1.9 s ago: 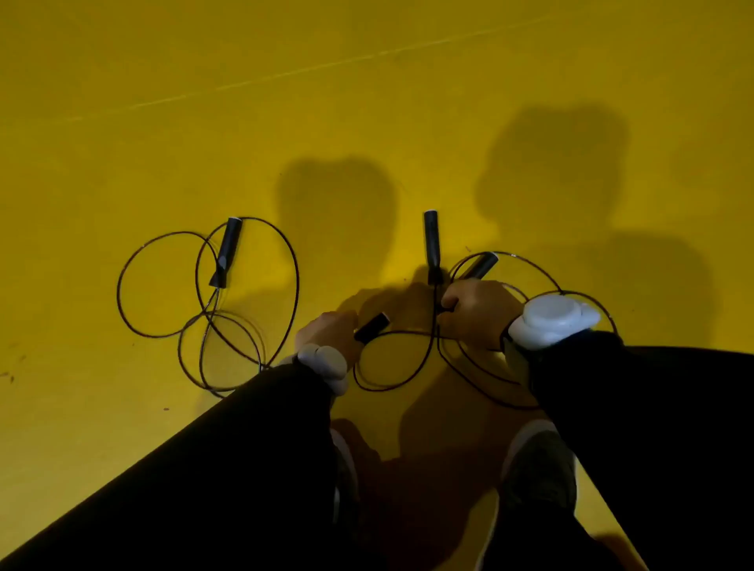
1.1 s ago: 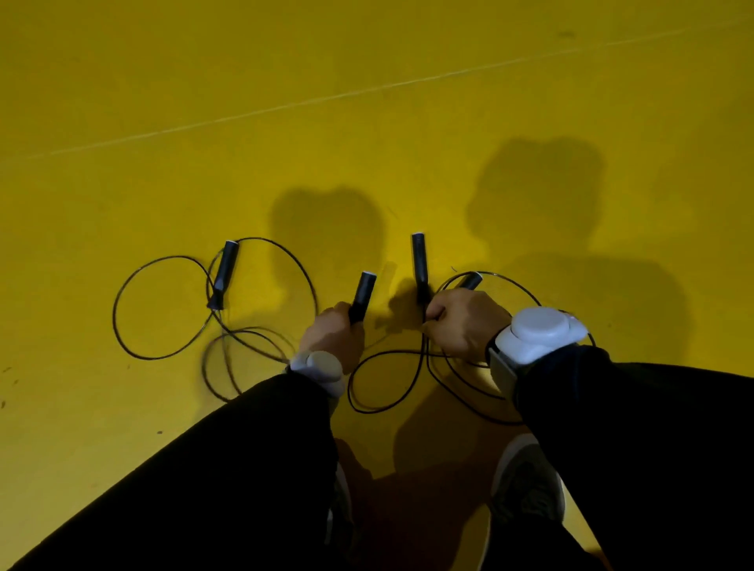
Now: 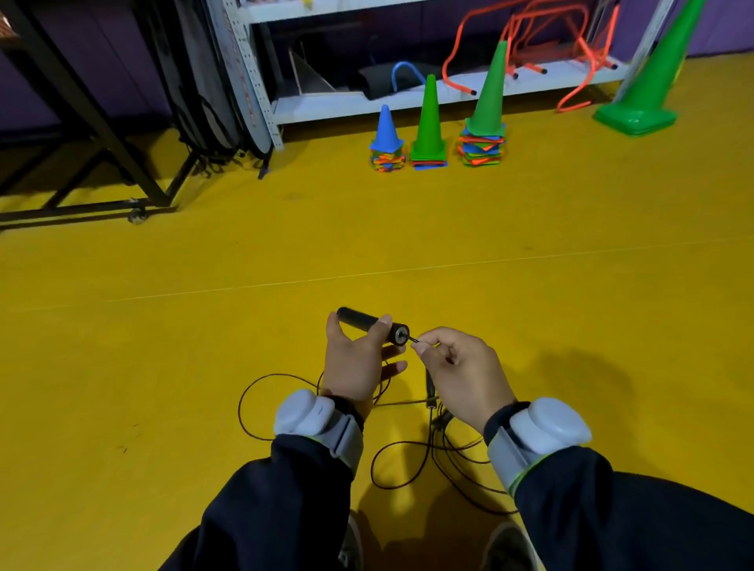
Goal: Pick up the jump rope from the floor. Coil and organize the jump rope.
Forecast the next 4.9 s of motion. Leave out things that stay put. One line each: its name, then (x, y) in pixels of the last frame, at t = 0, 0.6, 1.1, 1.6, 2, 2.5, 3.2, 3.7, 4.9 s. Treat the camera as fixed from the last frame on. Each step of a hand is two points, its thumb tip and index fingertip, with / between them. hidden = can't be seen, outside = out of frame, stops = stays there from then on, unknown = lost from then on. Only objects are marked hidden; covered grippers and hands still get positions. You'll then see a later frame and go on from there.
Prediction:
black jump rope: (359, 359) (383, 375) (378, 363) (378, 363) (396, 358) (390, 351) (393, 352) (400, 351) (406, 351)
left hand: (385, 319)/(339, 309) (439, 342)/(459, 319) (377, 302)/(363, 331) (350, 290)/(358, 306) (393, 296)/(406, 316) (363, 288)/(376, 312) (380, 295)/(391, 317) (398, 298)/(408, 323) (402, 303)/(412, 326)
right hand: (418, 342)/(412, 350) (441, 334)/(437, 342) (455, 313)/(462, 318) (459, 306)/(471, 320) (408, 329)/(409, 317) (463, 313)/(456, 315) (458, 319)/(450, 320) (414, 322)/(407, 323) (428, 317)/(424, 325)

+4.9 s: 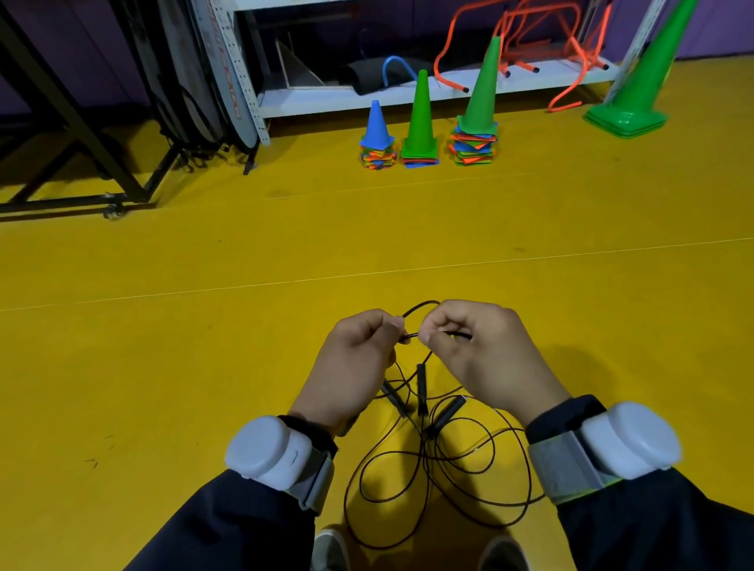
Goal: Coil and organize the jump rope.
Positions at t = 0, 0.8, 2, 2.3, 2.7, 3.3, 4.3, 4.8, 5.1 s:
black jump rope: (401, 371) (392, 379) (370, 341) (363, 343) (371, 336) (373, 354) (388, 346) (388, 343) (393, 355)
left hand: (396, 317)/(407, 343) (406, 319)/(393, 357) (344, 278)/(355, 308) (323, 279)/(340, 308) (344, 294)/(352, 331) (358, 301)/(363, 332) (376, 304)/(380, 338) (375, 303)/(380, 332) (384, 308)/(390, 341)
right hand: (425, 332)/(420, 342) (410, 333)/(415, 340) (401, 340)/(398, 330) (396, 327)/(398, 375) (455, 310)/(451, 312) (470, 312)/(464, 316) (431, 324)/(431, 333) (442, 327)/(437, 325) (428, 324)/(420, 330)

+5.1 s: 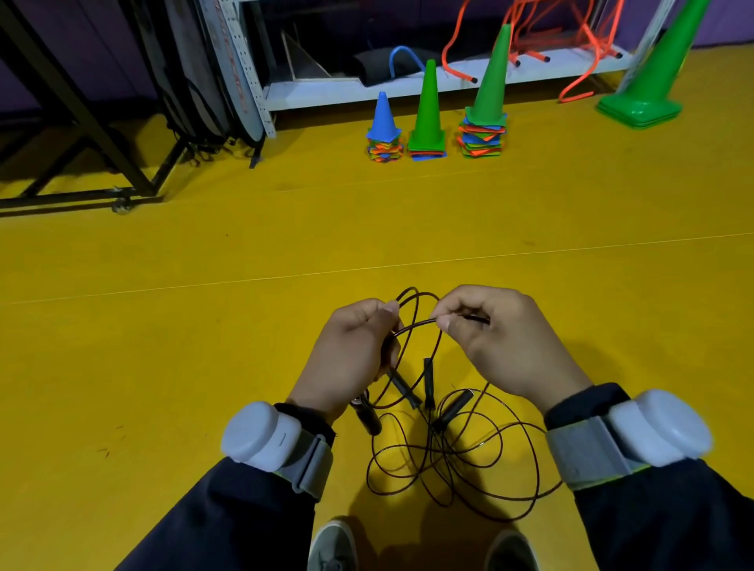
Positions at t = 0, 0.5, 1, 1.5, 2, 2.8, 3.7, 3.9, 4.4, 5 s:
black jump rope: (403, 347) (404, 342) (363, 335) (374, 327) (386, 340) (393, 339) (416, 362) (398, 340) (391, 324) (381, 340)
left hand: (394, 300)/(399, 334) (367, 295)/(352, 324) (353, 288)/(369, 301) (364, 291)/(371, 314) (374, 297)/(380, 323) (388, 300)/(392, 328) (403, 319)/(381, 345) (370, 304)/(351, 323) (394, 301)/(399, 333) (377, 300)/(383, 328)
right hand: (439, 316)/(431, 322) (482, 302)/(475, 293) (414, 348)/(402, 351) (464, 301)/(463, 301) (469, 304)/(460, 313) (452, 316)/(447, 326) (488, 290)/(500, 294) (497, 295)/(503, 298) (402, 348)/(391, 344) (496, 301)/(491, 308)

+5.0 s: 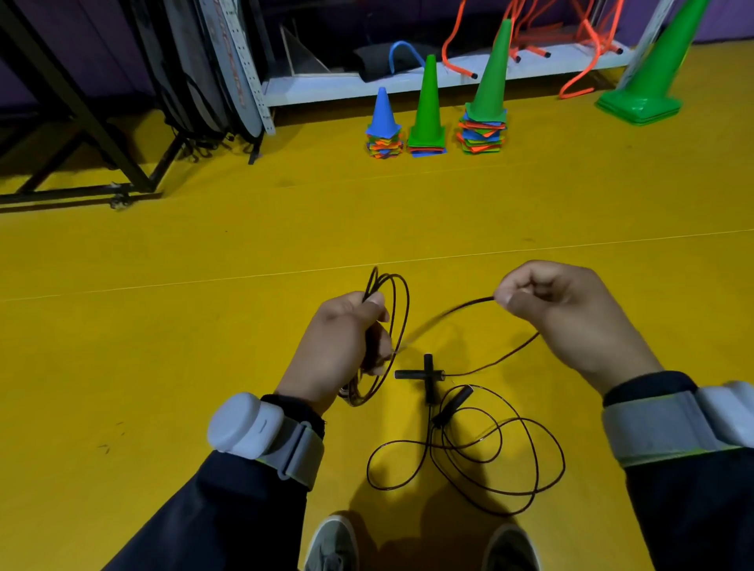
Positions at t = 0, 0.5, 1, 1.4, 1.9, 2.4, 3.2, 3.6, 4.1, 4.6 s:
black jump rope: (383, 336) (403, 335) (413, 343) (415, 334) (387, 312) (376, 320) (392, 328) (410, 361) (426, 373) (435, 374)
left hand: (379, 295)/(385, 323) (392, 294)/(401, 322) (410, 306)/(419, 332) (382, 287)/(379, 316) (400, 297)/(412, 327) (372, 282)/(379, 309) (381, 288)/(392, 313) (419, 299)/(426, 344) (431, 323)/(404, 348) (430, 310)/(436, 348)
right hand: (498, 296)/(493, 303) (441, 314)/(450, 321) (451, 309)/(447, 319) (475, 304)/(472, 310) (419, 339)/(411, 344) (498, 310)/(488, 317) (472, 322)/(465, 327) (434, 327)/(428, 317) (451, 314)/(449, 327) (452, 320)/(441, 331)

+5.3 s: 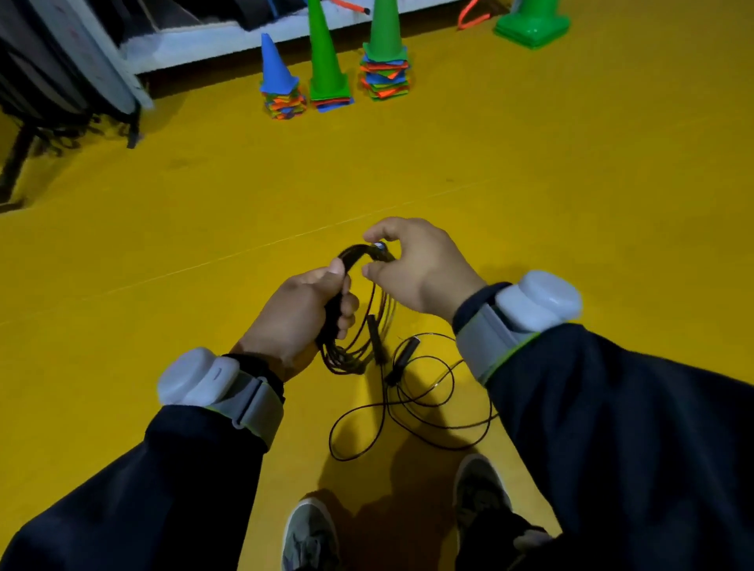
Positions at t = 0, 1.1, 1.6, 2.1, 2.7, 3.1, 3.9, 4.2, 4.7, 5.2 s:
black jump rope: (357, 308) hidden (329, 335) (325, 338) (310, 304) (324, 307) (348, 351) (331, 358) (287, 356) (328, 368)
black jump rope: (410, 394) (410, 394) (410, 394) (366, 362) (347, 317) (351, 321) hidden hidden hidden hidden
right hand: (362, 258)/(362, 232) (375, 323)/(378, 323) (373, 354)/(375, 353) (374, 367)/(379, 365) (351, 311)/(366, 310) (362, 329)/(358, 320) (414, 344)/(411, 355) (365, 357)/(359, 374) (399, 311)/(397, 327) (350, 295)/(376, 290)

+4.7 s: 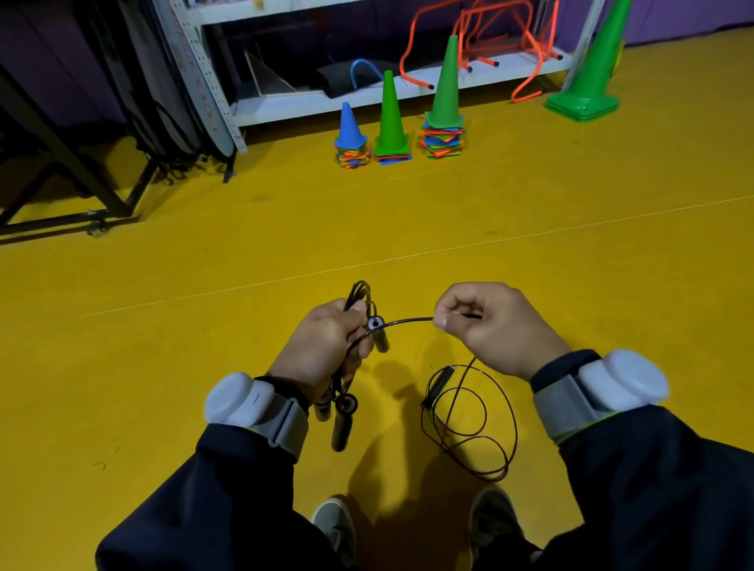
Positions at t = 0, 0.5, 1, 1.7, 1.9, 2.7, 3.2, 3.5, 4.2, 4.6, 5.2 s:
black jump rope: (357, 339) (386, 348) (348, 322) (343, 329) (365, 333) (372, 338) (367, 339) (375, 338) (348, 324) (338, 311) (348, 327)
black jump rope: (454, 400) (453, 405) (439, 408) (457, 397) (428, 398) (435, 394) (425, 392) (438, 390) (433, 372) (392, 370) (415, 361)
left hand: (363, 304)/(358, 326) (379, 309)/(362, 329) (338, 277)/(358, 288) (351, 297)/(347, 320) (376, 303)/(375, 333) (361, 305)/(359, 321) (374, 310)/(374, 334) (371, 305)/(371, 324) (323, 282)/(322, 305) (354, 288)/(376, 316) (352, 300)/(347, 321)
right hand: (439, 317)/(437, 326) (407, 300)/(424, 301) (401, 340)/(387, 351) (427, 300)/(425, 307) (367, 337)/(370, 343) (397, 315)/(403, 308) (371, 319)/(378, 333) (404, 323)/(414, 327) (466, 290)/(462, 283) (380, 342)/(364, 350) (438, 291)/(441, 295)

